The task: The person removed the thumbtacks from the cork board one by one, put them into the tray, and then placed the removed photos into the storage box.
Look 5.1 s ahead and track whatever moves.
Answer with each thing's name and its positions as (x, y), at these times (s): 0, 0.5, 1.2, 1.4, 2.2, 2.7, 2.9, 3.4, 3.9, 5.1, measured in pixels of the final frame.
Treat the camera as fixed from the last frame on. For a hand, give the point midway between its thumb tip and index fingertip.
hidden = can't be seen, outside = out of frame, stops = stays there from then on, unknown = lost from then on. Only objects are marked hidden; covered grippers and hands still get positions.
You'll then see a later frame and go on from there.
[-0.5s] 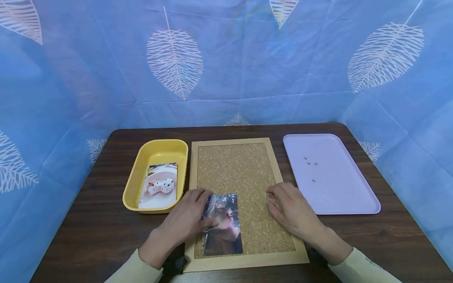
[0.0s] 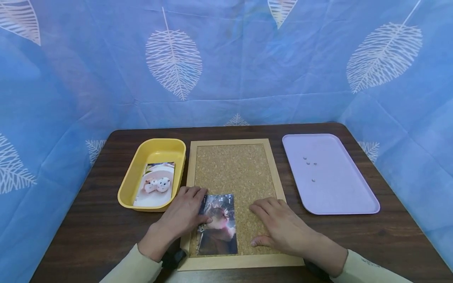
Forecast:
dark glossy photo with pink subject: (218, 225) (218, 225) (218, 225) (219, 224) (218, 225) (216, 222) (215, 222) (214, 221) (205, 214) (172, 182)
left hand: (214, 205) (214, 206) (213, 203) (214, 200) (214, 202) (211, 200) (211, 200) (210, 199) (203, 193) (170, 166)
right hand: (254, 224) (244, 231) (243, 235) (243, 235) (243, 236) (247, 233) (254, 230) stops

